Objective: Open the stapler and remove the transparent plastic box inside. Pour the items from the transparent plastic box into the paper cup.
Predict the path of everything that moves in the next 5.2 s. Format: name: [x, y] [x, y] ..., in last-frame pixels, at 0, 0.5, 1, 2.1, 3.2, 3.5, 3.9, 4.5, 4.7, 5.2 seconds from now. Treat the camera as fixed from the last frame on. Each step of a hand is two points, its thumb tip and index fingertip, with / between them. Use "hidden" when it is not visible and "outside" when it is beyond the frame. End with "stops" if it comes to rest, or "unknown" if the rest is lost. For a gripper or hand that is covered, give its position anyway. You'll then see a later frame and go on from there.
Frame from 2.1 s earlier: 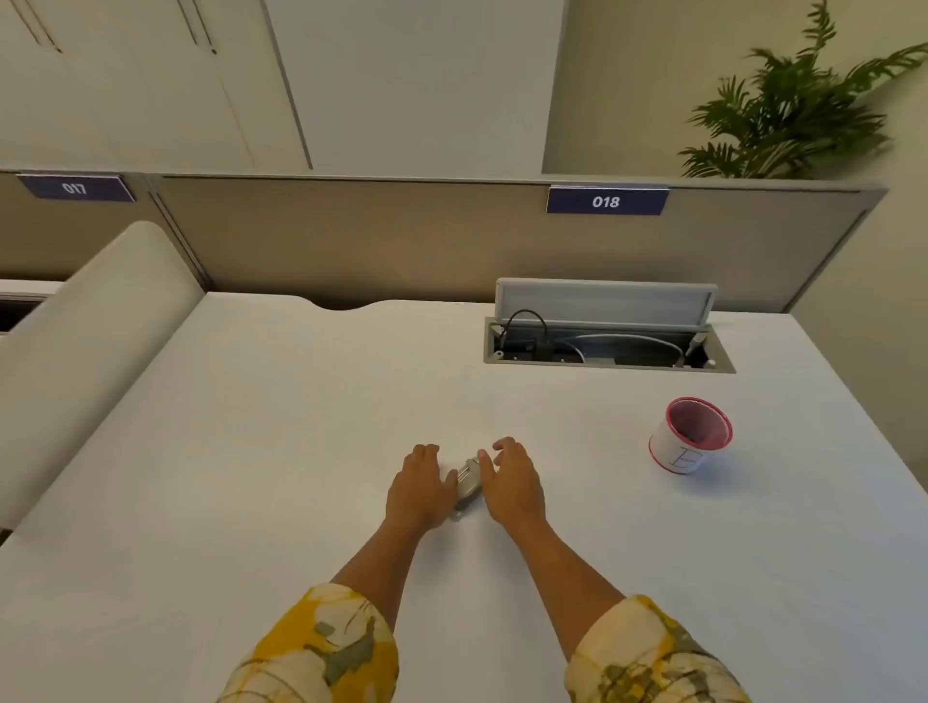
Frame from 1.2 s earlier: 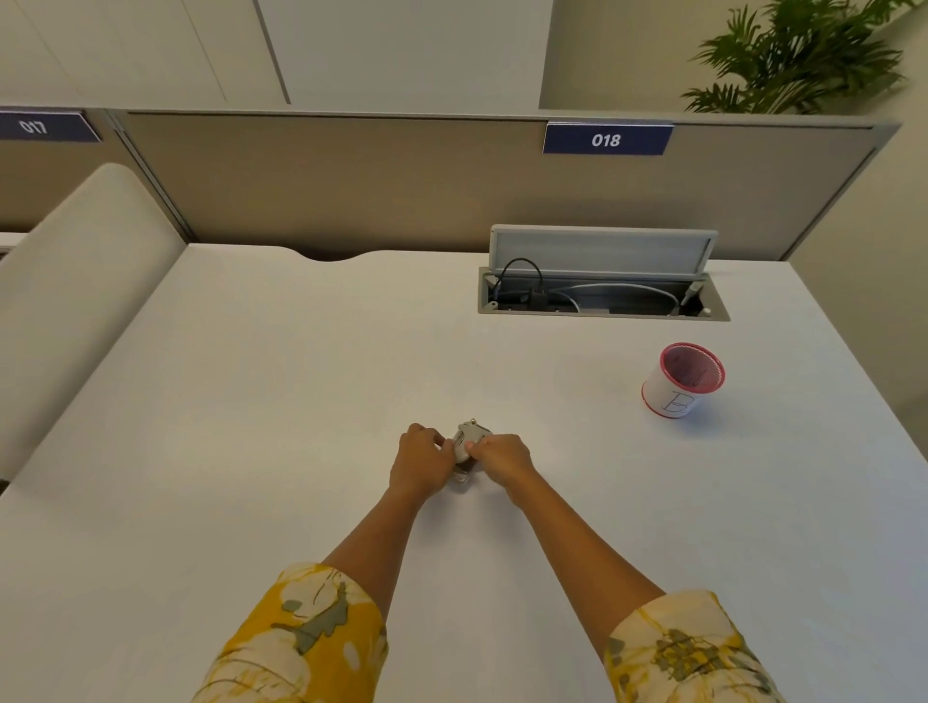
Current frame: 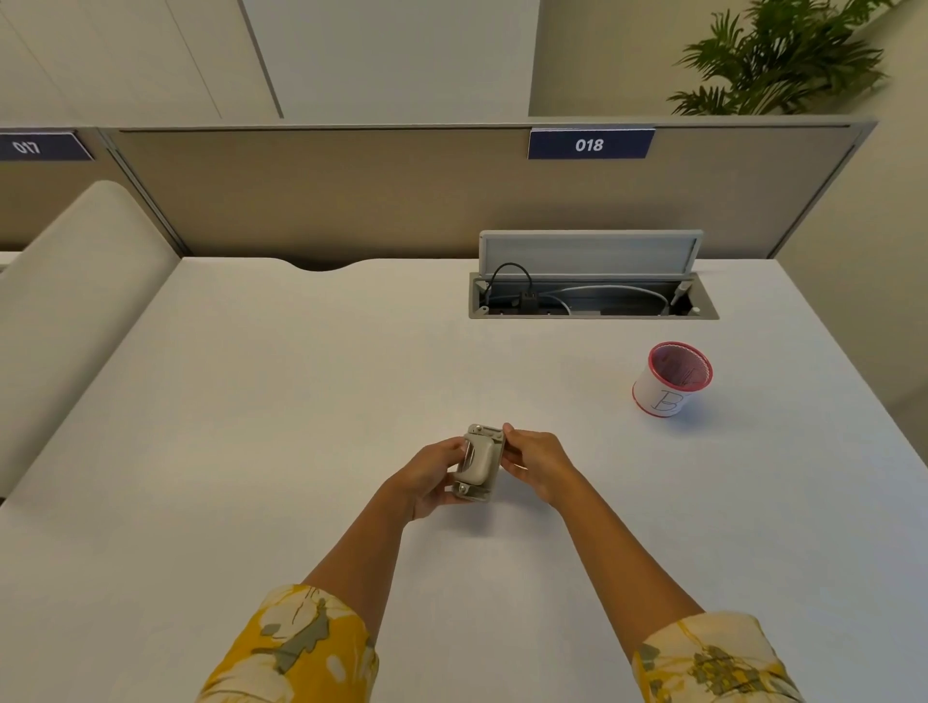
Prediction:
grey metal stapler (hole punch): [478, 461] [486, 461] [477, 453] [471, 451] [481, 433] [510, 429] [546, 435] [531, 466] [530, 468] [544, 465]
transparent plastic box: hidden hidden hidden hidden [491, 471] [483, 449] [471, 446] [470, 444] [471, 444] [495, 430]
small paper bits: hidden hidden hidden hidden hidden [483, 450] [470, 447] [468, 444] [469, 444] [494, 429]
left hand: [466, 450]/[486, 448] [473, 450]/[492, 448] [467, 446]/[484, 445] [451, 426]/[477, 441] [475, 448]/[491, 442] [468, 446]/[484, 439] [453, 445]/[468, 437] [454, 446]/[468, 436] [455, 445]/[468, 435] [480, 428]/[493, 421]
right hand: [504, 428]/[493, 436] [509, 432]/[495, 440] [479, 423]/[491, 430] [471, 430]/[477, 442] [500, 417]/[487, 421] [514, 400]/[492, 419] [541, 411]/[533, 419] [532, 454]/[540, 460] [528, 456]/[540, 455] [552, 432]/[560, 440]

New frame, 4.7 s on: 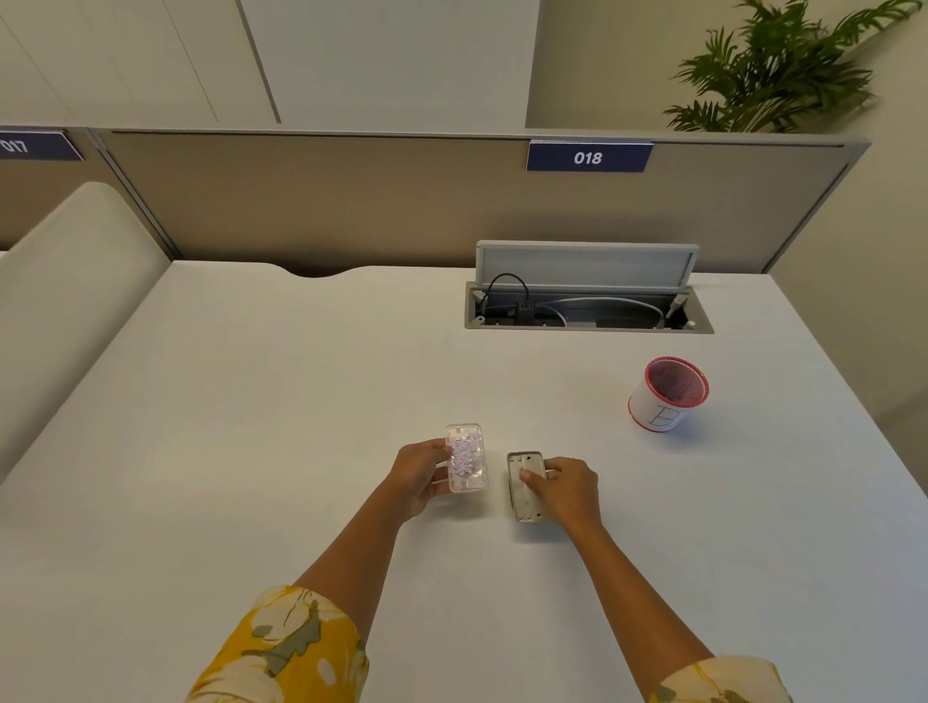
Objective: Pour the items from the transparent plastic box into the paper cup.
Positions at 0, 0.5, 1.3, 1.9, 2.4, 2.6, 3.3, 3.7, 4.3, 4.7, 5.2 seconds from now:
transparent plastic box: [465, 458] [491, 445] [583, 459] [706, 387] [694, 377] [686, 377] [681, 388] [685, 387] [693, 370] [653, 355] [516, 391]
small paper bits: [464, 458] [489, 443] [583, 457] [701, 388] [686, 383] [682, 389] hidden hidden hidden hidden hidden
left hand: [450, 459]/[463, 449] [475, 442]/[489, 435] [580, 441]/[589, 443] [638, 417]/[635, 381] [646, 431]/[663, 383] [646, 432]/[662, 385] [643, 431]/[662, 386] [647, 432]/[661, 386] [656, 435]/[652, 387] [612, 387]/[596, 362] [512, 389]/[513, 384]
right hand: [523, 471]/[536, 470] [549, 447]/[556, 455] [616, 438]/[608, 437] [747, 389]/[749, 389] [728, 368]/[737, 364] [710, 365]/[714, 364] [698, 393]/[703, 382] [706, 393]/[713, 379] [728, 374]/[735, 368] [673, 379]/[690, 372] [524, 421]/[529, 412]

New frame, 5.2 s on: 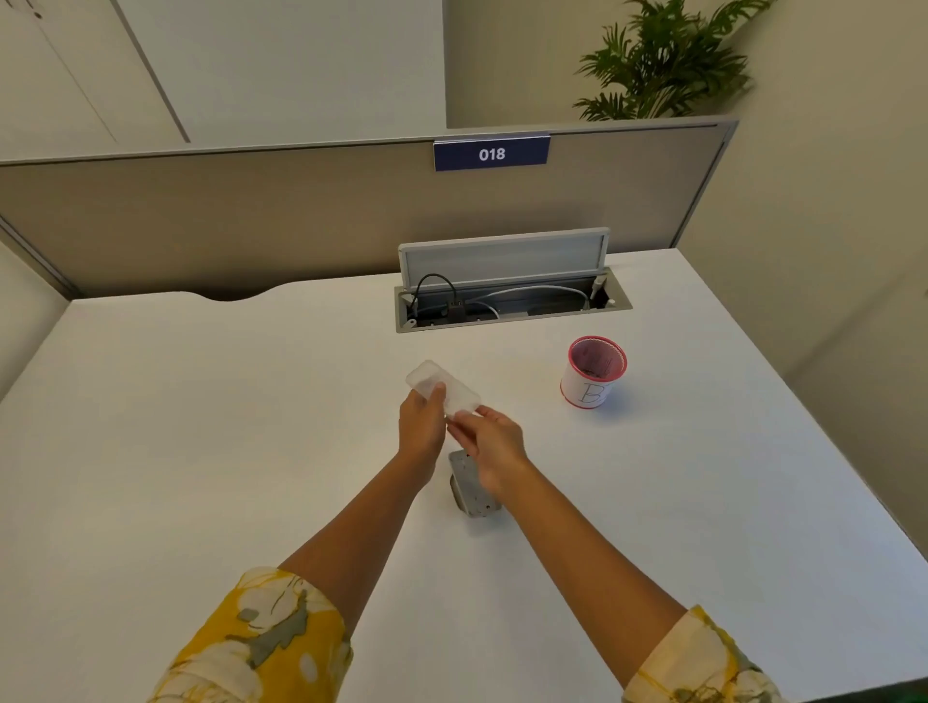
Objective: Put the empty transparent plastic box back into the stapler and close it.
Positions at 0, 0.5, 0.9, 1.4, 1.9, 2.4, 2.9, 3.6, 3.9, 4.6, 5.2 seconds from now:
grey metal stapler (hole punch): [471, 486] [471, 486] [461, 480] [461, 467] [440, 439] [422, 458] [428, 452] [426, 452] [427, 451] [428, 470] [434, 476]
transparent plastic box: [444, 388] [375, 431] [371, 453] [383, 455] [401, 459] [433, 489] [435, 488] [439, 488] hidden hidden hidden
left hand: [439, 386]/[441, 382] [371, 427]/[382, 420] [362, 438]/[382, 440] [356, 444]/[395, 442] [381, 446]/[412, 444] [408, 448]/[439, 446] [410, 437]/[447, 439] [411, 441]/[448, 439] [413, 443]/[442, 437] [415, 451]/[447, 448] [419, 442]/[439, 446]
right hand: [452, 417]/[459, 407] [443, 446]/[440, 438] [442, 475]/[479, 446] [454, 468]/[475, 458] [450, 426]/[435, 418] [431, 444]/[433, 427] [439, 445]/[433, 422] [439, 433]/[440, 413] [438, 437]/[451, 413] [446, 433]/[440, 431] [445, 436]/[440, 432]

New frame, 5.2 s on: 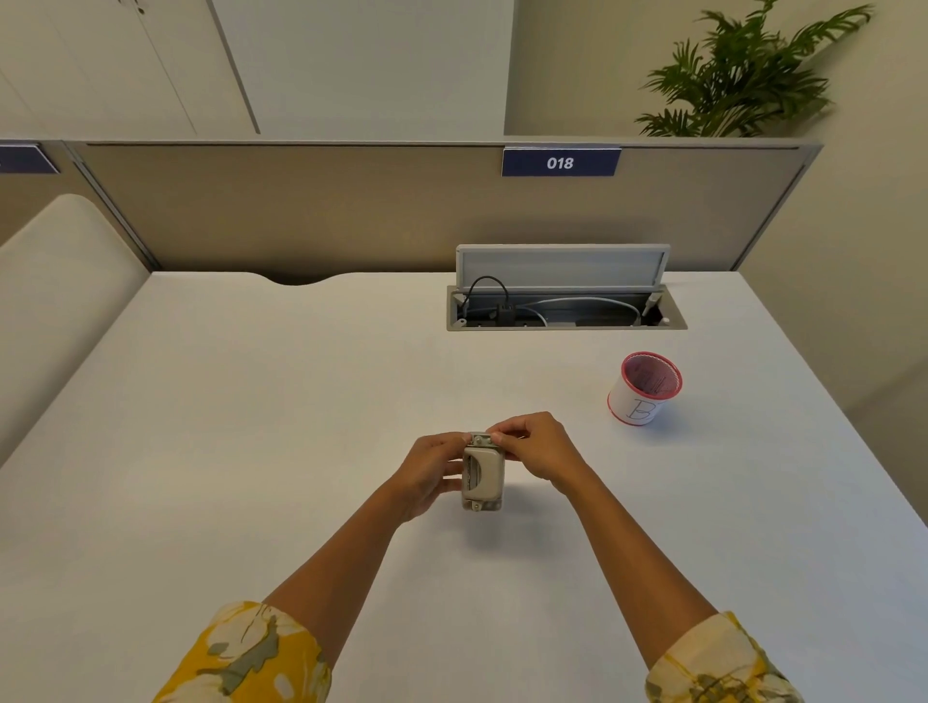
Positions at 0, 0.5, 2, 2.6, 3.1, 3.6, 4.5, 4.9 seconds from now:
grey metal stapler (hole punch): [483, 473] [482, 469] [475, 470] [472, 458] [484, 463] [485, 466] [466, 455] [438, 431]
left hand: [468, 437]/[487, 444] [468, 434]/[481, 441] [456, 437]/[479, 459] [446, 453]/[469, 447] [459, 465]/[475, 469] [470, 476]/[483, 472] [452, 457]/[467, 457] [426, 435]/[434, 434]
right hand: [494, 435]/[488, 431] [494, 429]/[487, 428] [510, 471]/[496, 460] [502, 473]/[495, 448] [516, 471]/[508, 448] [500, 479]/[497, 464] [481, 453]/[474, 432] [444, 411]/[448, 416]

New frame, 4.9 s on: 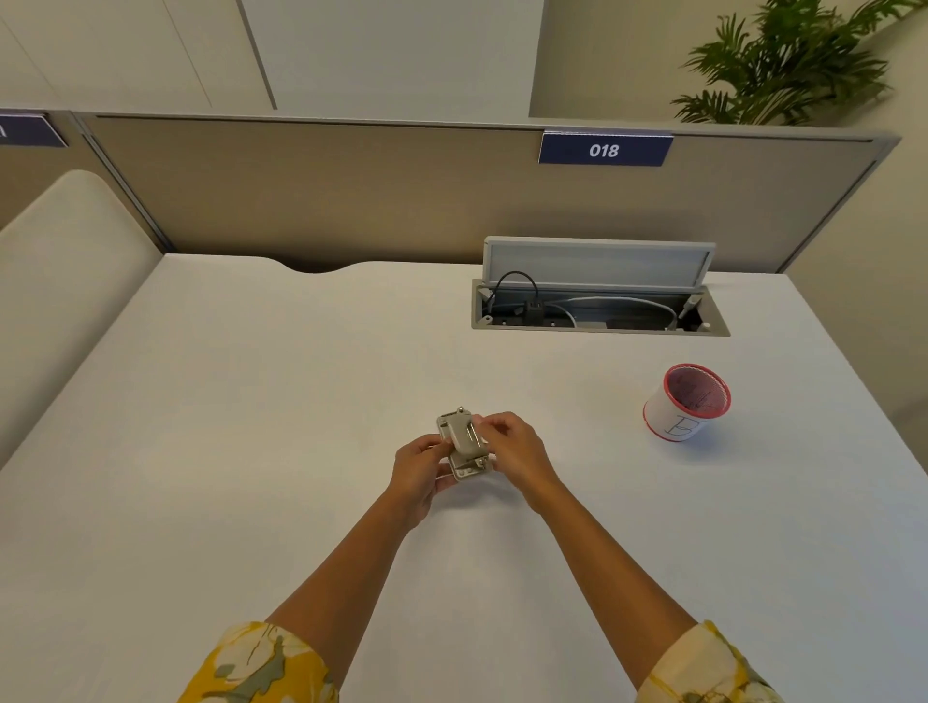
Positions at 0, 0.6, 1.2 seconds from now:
grey metal stapler (hole punch): [464, 442] [424, 404] [402, 363]
left hand: [451, 445]/[459, 444] [417, 401]/[428, 390] [370, 363]/[373, 362]
right hand: [472, 422]/[476, 426] [424, 382]/[438, 368] [423, 366]/[424, 353]

